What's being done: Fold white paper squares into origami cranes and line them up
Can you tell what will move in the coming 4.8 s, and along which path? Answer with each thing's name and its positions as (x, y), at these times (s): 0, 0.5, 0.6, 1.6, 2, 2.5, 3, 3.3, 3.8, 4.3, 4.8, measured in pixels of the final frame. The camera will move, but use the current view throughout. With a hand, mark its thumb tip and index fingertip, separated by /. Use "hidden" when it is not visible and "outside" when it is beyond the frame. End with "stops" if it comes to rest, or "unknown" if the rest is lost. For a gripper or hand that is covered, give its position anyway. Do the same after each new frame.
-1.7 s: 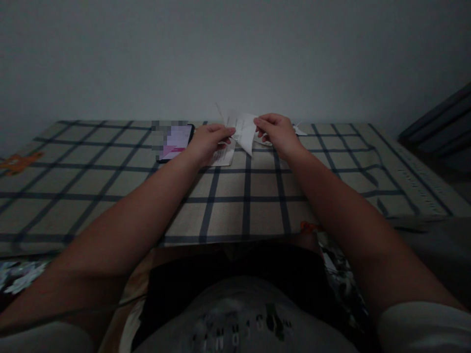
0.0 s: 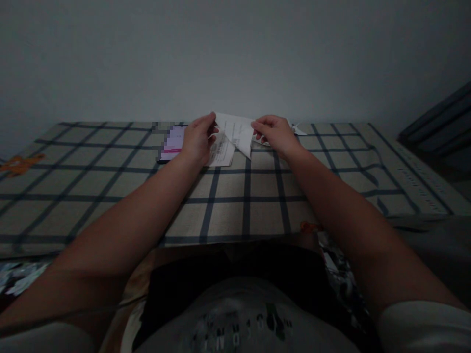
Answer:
white printed paper square: (238, 130) (237, 131) (236, 131) (236, 129) (238, 130) (241, 124) (242, 119) (245, 115) (247, 113) (252, 110) (247, 114)
left hand: (217, 110)/(213, 123) (214, 112)/(212, 117) (212, 111)/(211, 116) (234, 132)/(229, 137) (236, 133)/(232, 139) (237, 128)/(233, 138) (241, 135)/(237, 144) (243, 134)/(242, 145) (242, 137)/(241, 148) (245, 144)/(246, 142) (241, 141)/(250, 136)
right hand: (250, 124)/(253, 128) (249, 123)/(253, 128) (249, 124)/(253, 129) (254, 106)/(255, 128) (245, 128)/(250, 138) (251, 121)/(253, 131) (251, 117)/(255, 129) (254, 112)/(258, 126) (258, 112)/(261, 125) (261, 108)/(264, 125) (257, 110)/(260, 125)

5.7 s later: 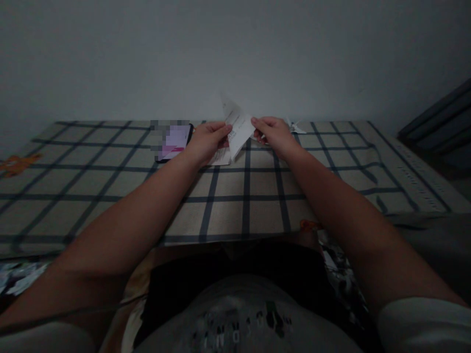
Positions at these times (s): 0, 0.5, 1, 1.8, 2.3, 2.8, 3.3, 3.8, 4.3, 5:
white printed paper square: (238, 126) (237, 126) (236, 131) (236, 122) (233, 121) (243, 117) (241, 110) (239, 114) (239, 115) (240, 120)
left hand: (235, 126)/(232, 131) (229, 126)/(226, 117) (235, 120)/(242, 130) (226, 125)/(229, 118) (217, 109)/(230, 121) (229, 116)/(224, 115) (226, 117)/(218, 117) (237, 127)/(234, 129) (237, 126)/(234, 131) (242, 134)/(237, 136)
right hand: (247, 115)/(253, 131) (248, 118)/(251, 126) (240, 123)/(249, 134) (259, 119)/(258, 115) (250, 123)/(251, 127) (254, 117)/(258, 123) (255, 118)/(260, 121) (249, 120)/(256, 110) (241, 127)/(243, 130) (240, 134)/(244, 137)

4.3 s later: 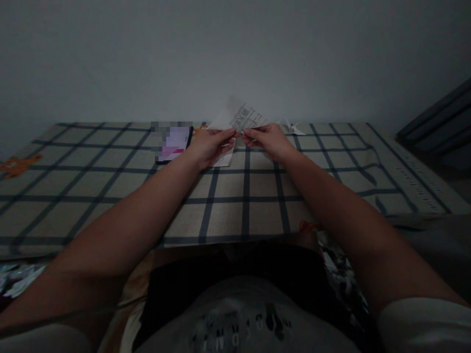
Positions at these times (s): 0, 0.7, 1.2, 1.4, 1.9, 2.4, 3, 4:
white printed paper square: (238, 117) (240, 121) (240, 124) (241, 126) (242, 128) (246, 120) (243, 115) (233, 124)
left hand: (236, 127)/(234, 133) (241, 136)/(236, 138) (240, 140)/(235, 140) (240, 142)/(234, 143) (239, 144)/(234, 147) (237, 129)/(233, 136) (231, 122)/(239, 125) (227, 127)/(231, 120)
right hand: (240, 128)/(243, 132) (240, 135)/(244, 139) (241, 140)/(244, 142) (242, 141)/(245, 144) (242, 144)/(244, 144) (242, 130)/(246, 133) (237, 139)/(232, 120) (243, 134)/(247, 132)

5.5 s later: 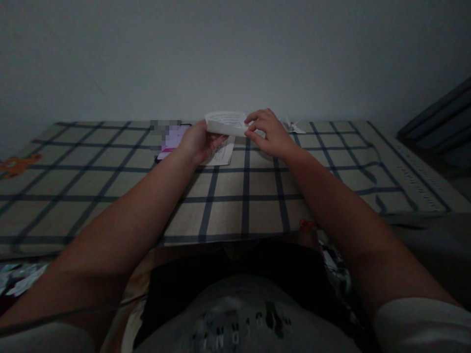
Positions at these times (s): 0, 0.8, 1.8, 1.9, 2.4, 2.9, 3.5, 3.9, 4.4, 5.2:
white printed paper square: (227, 124) (237, 123) (235, 114) (236, 116) (239, 121) (239, 128) (241, 131) (242, 138) (242, 144) (244, 145)
left hand: (217, 125)/(222, 116) (231, 120)/(222, 105) (230, 116)/(226, 124) (231, 117)/(226, 123) (236, 127)/(226, 111) unknown
right hand: (243, 136)/(248, 138) (249, 125)/(252, 131) (244, 124)/(247, 128) (244, 125)/(248, 129) (247, 123)/(248, 106) (247, 125)/(248, 124) (249, 117)/(251, 123) (247, 127)/(248, 129) (245, 129)/(247, 134) (243, 121)/(247, 130)

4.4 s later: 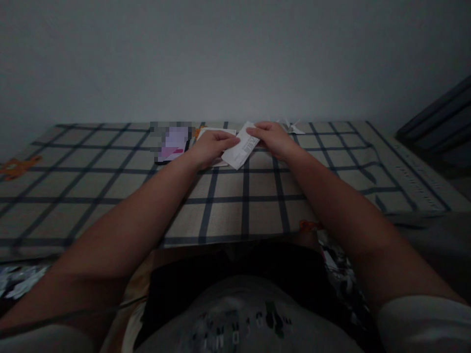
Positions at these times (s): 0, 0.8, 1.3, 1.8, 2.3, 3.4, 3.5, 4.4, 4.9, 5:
white printed paper square: (242, 145) (243, 146) (242, 137) (242, 136) (242, 137) (240, 130) (240, 130) (236, 122) stops
left hand: (240, 140)/(241, 143) (241, 144)/(237, 148) (236, 136)/(233, 139) (236, 136)/(235, 140) (238, 137)/(235, 140) (230, 125)/(232, 134) (233, 131)/(233, 137) (231, 130)/(229, 136) stops
right hand: (244, 130)/(246, 135) (243, 122)/(246, 131) (240, 130)/(246, 136) (245, 121)/(250, 132) (251, 110)/(252, 129) (246, 133)/(249, 135) (245, 133)/(249, 135) (243, 136)/(244, 138) stops

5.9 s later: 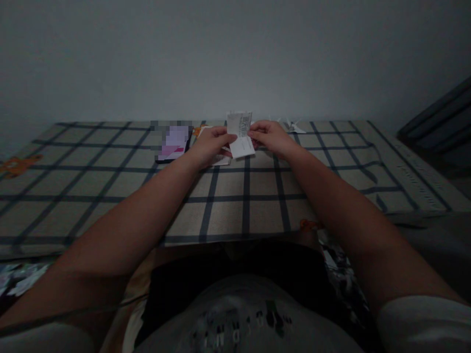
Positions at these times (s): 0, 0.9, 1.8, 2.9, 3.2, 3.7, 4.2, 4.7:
white printed paper square: (241, 134) (239, 132) (228, 131) (240, 142) (236, 139) (237, 140) (239, 142) (239, 144)
left hand: (237, 138)/(238, 137) (242, 134)/(239, 129) (231, 136)/(234, 127) (240, 136)/(239, 134) (234, 128)/(233, 127) (233, 128)/(229, 129) (235, 133)/(233, 134) (234, 134)/(231, 136)
right hand: (246, 135)/(247, 134) (239, 139)/(241, 124) (243, 143)/(235, 134) (242, 137)/(246, 141) (241, 134)/(244, 138) (242, 134)/(245, 136) (242, 138)/(249, 140) (242, 140)/(247, 144)

